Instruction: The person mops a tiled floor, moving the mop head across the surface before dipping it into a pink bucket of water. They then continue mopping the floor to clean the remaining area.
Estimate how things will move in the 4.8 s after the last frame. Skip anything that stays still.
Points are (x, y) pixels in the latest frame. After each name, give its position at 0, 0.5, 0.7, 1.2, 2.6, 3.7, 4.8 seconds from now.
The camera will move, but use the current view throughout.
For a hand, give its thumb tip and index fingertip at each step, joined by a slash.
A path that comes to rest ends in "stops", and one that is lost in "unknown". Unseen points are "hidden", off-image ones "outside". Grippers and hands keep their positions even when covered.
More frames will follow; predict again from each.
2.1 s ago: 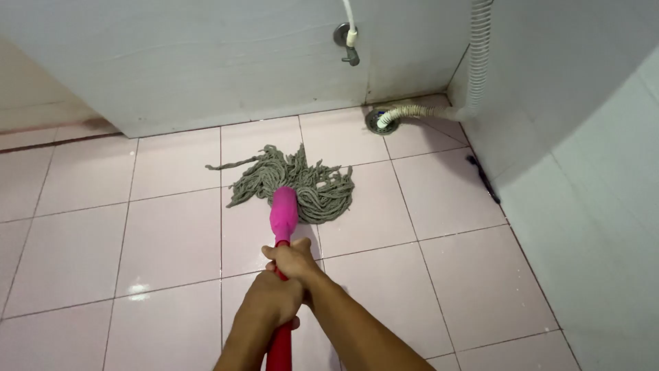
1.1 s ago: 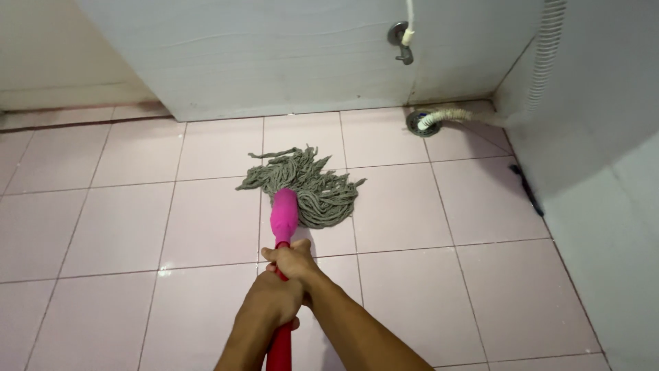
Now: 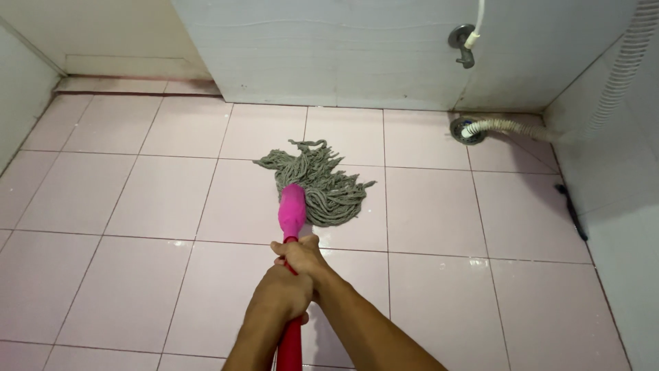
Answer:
string mop with red handle: (292, 215) (274, 217) (265, 218) (252, 221) (239, 215) (238, 227) (186, 136)
left hand: (303, 281)/(300, 288) (288, 285)/(282, 288) (279, 280)/(275, 288) (269, 277)/(267, 276) (266, 261)/(274, 276) (275, 299)/(264, 308) (146, 159)/(157, 172)
right hand: (272, 243)/(285, 250) (256, 247)/(267, 256) (247, 248)/(260, 255) (239, 254)/(245, 261) (236, 247)/(242, 255) (231, 284)/(243, 278) (149, 182)/(150, 173)

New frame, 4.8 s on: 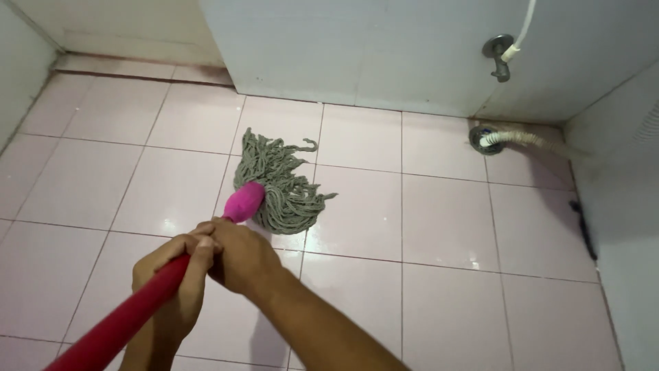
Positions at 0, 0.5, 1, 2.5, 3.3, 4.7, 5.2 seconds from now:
string mop with red handle: (242, 205) (223, 188) (233, 189) (244, 193) (235, 187) (247, 183) (235, 169)
left hand: (205, 241)/(215, 254) (190, 230)/(194, 227) (200, 259)/(202, 238) (233, 245)/(245, 263) (236, 244)/(241, 263) (236, 254)/(244, 272) (222, 240)/(234, 254)
right hand: (199, 252)/(199, 240) (183, 242)/(181, 228) (202, 222)/(206, 235) (225, 229)/(235, 235) (227, 229)/(230, 239) (239, 237)/(243, 234) (221, 222)/(231, 219)

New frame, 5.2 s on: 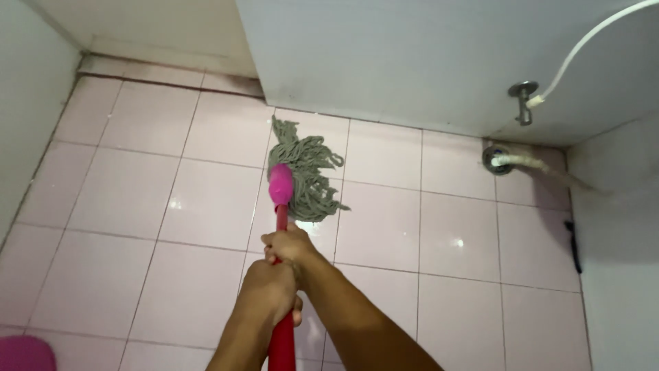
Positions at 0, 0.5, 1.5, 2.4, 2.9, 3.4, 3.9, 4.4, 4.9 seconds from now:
string mop with red handle: (281, 189) (257, 208) (249, 170) (251, 147) (247, 142) (235, 116) (222, 82) (220, 57) (225, 48)
left hand: (282, 266)/(292, 278) (257, 296)/(267, 306) (249, 232)/(260, 244) (266, 205)/(272, 218) (263, 204)/(268, 211) (249, 169)/(255, 174) (232, 128)/(236, 134) (230, 96)/(236, 102) (241, 81)/(248, 91)
right hand: (264, 236)/(271, 231) (241, 258)/(249, 255) (241, 220)/(246, 218) (242, 198)/(247, 199) (240, 195)/(246, 195) (226, 167)/(235, 167) (216, 134)/(225, 134) (215, 109)/(221, 109) (220, 99)/(227, 100)

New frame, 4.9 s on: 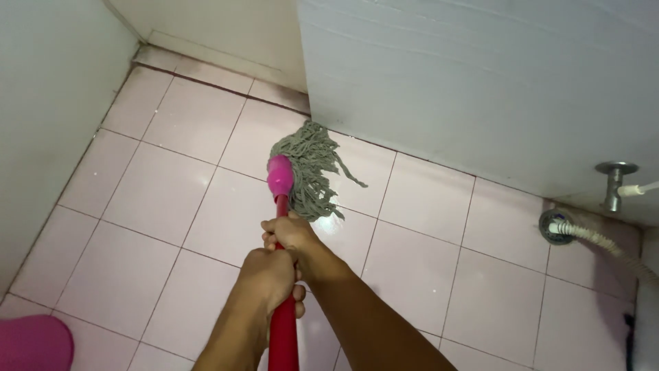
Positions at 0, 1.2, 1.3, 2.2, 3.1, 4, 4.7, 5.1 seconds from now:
string mop with red handle: (279, 179) (289, 155) (288, 153) (284, 152) (268, 149) (262, 177) (252, 183) (250, 170)
left hand: (291, 252)/(298, 262) (307, 219)/(309, 228) (307, 217)/(312, 227) (304, 213)/(308, 222) (290, 213)/(299, 217) (283, 252)/(295, 262) (279, 258)/(284, 264) (277, 241)/(281, 248)
right hand: (264, 223)/(272, 220) (274, 201)/(278, 198) (274, 199)/(281, 196) (270, 198)/(275, 193) (259, 193)/(270, 193) (254, 230)/(263, 220) (246, 235)/(254, 225) (246, 221)/(251, 211)

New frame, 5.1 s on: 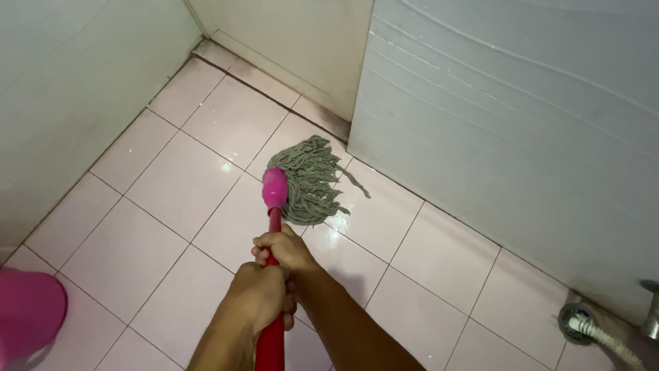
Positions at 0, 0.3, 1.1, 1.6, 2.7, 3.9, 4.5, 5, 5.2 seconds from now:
string mop with red handle: (275, 192) (273, 184) (265, 166) (258, 161) (246, 158) (247, 142) (240, 140) (230, 132) (231, 133)
left hand: (285, 273)/(287, 283) (283, 263)/(287, 269) (278, 236)/(281, 243) (273, 230)/(278, 234) (258, 225)/(259, 230) (257, 217)/(260, 230) (257, 207)/(262, 216) (255, 202)/(259, 208) (254, 200)/(258, 205)
right hand: (258, 240)/(266, 230) (257, 232)/(265, 217) (251, 212)/(260, 204) (247, 205)/(255, 198) (237, 198)/(247, 196) (240, 186)/(249, 182) (238, 184)/(247, 179) (228, 175)/(238, 175) (231, 174)/(242, 173)

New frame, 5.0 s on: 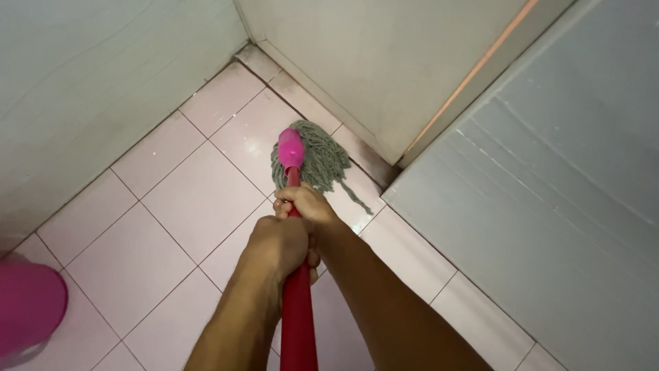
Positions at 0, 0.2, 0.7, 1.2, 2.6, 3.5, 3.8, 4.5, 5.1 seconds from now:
string mop with red handle: (291, 153) (293, 154) (299, 156) (298, 152) (301, 154) (301, 162) (298, 162) (301, 164) (294, 146)
left hand: (312, 232)/(314, 239) (312, 231)/(314, 236) (313, 227)/(317, 237) (316, 224)/(315, 228) (340, 222)/(333, 213) (346, 229)/(331, 213) (348, 222)/(339, 217) (343, 229)/(340, 229) (332, 210)/(308, 191)
right hand: (278, 193)/(286, 194) (281, 193)/(291, 193) (282, 191)/(291, 187) (283, 191)/(291, 188) (293, 186)/(306, 202) (295, 190)/(314, 204) (296, 187)/(314, 202) (294, 200)/(315, 208) (286, 181)/(309, 191)

